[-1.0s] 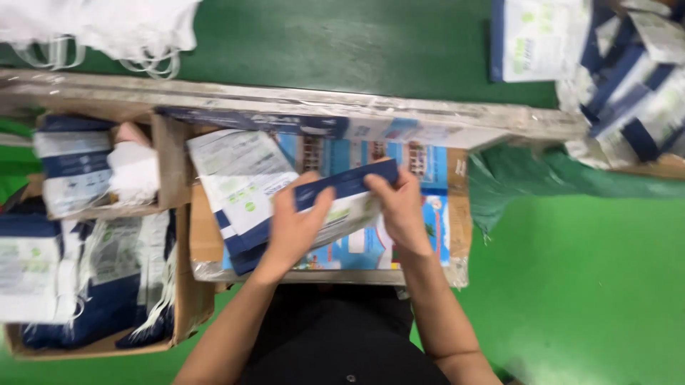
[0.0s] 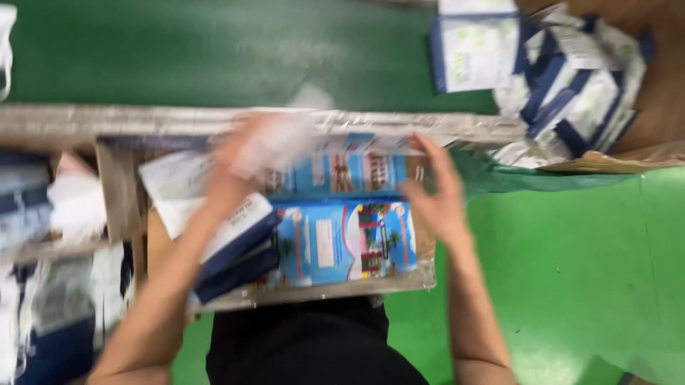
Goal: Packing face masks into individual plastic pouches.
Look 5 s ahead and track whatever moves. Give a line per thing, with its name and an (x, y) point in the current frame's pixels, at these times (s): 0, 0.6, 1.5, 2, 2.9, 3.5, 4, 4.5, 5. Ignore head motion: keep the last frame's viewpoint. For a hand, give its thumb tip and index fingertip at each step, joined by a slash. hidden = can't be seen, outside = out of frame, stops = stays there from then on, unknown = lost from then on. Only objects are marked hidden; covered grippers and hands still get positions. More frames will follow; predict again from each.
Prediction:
white and navy plastic pouch: (209, 209) (209, 209) (209, 209) (192, 206) (245, 194) (220, 187) (284, 245) (291, 225) (501, 78)
bunch of white face masks: (278, 137) (332, 228) (311, 228) (249, 249) (281, 256) hidden hidden hidden hidden
bunch of white face masks: (5, 37) (5, 37) (5, 37) (5, 37) (5, 37) (5, 37) (5, 37) (5, 37) (43, 1)
left hand: (266, 149)/(264, 119) (331, 245)/(324, 191) (276, 235)/(273, 214) (241, 235)/(236, 231) (265, 221)/(263, 210) (266, 217)/(265, 205) (280, 220)/(277, 210) (285, 209)/(280, 216) (120, 26)/outside
right hand: (406, 184)/(415, 143) (331, 234)/(350, 190) (349, 221)/(349, 207) (276, 219)/(277, 205) (306, 225)/(299, 213) (299, 233)/(291, 216) (321, 211)/(317, 203) (322, 198)/(323, 195) (376, 168)/(370, 152)

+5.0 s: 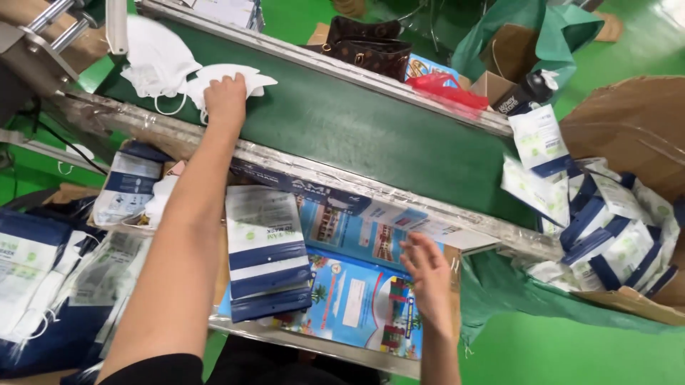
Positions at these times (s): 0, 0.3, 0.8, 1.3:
bunch of white face masks: (227, 84) (378, 240) (378, 286) (366, 269)
left hand: (252, 105)/(241, 84) (346, 245)/(362, 221) (354, 309)/(365, 256) (337, 282)/(341, 250)
right hand: (420, 249)/(417, 234) (383, 252)/(401, 223) (358, 300)/(383, 262) (390, 284)/(391, 272)

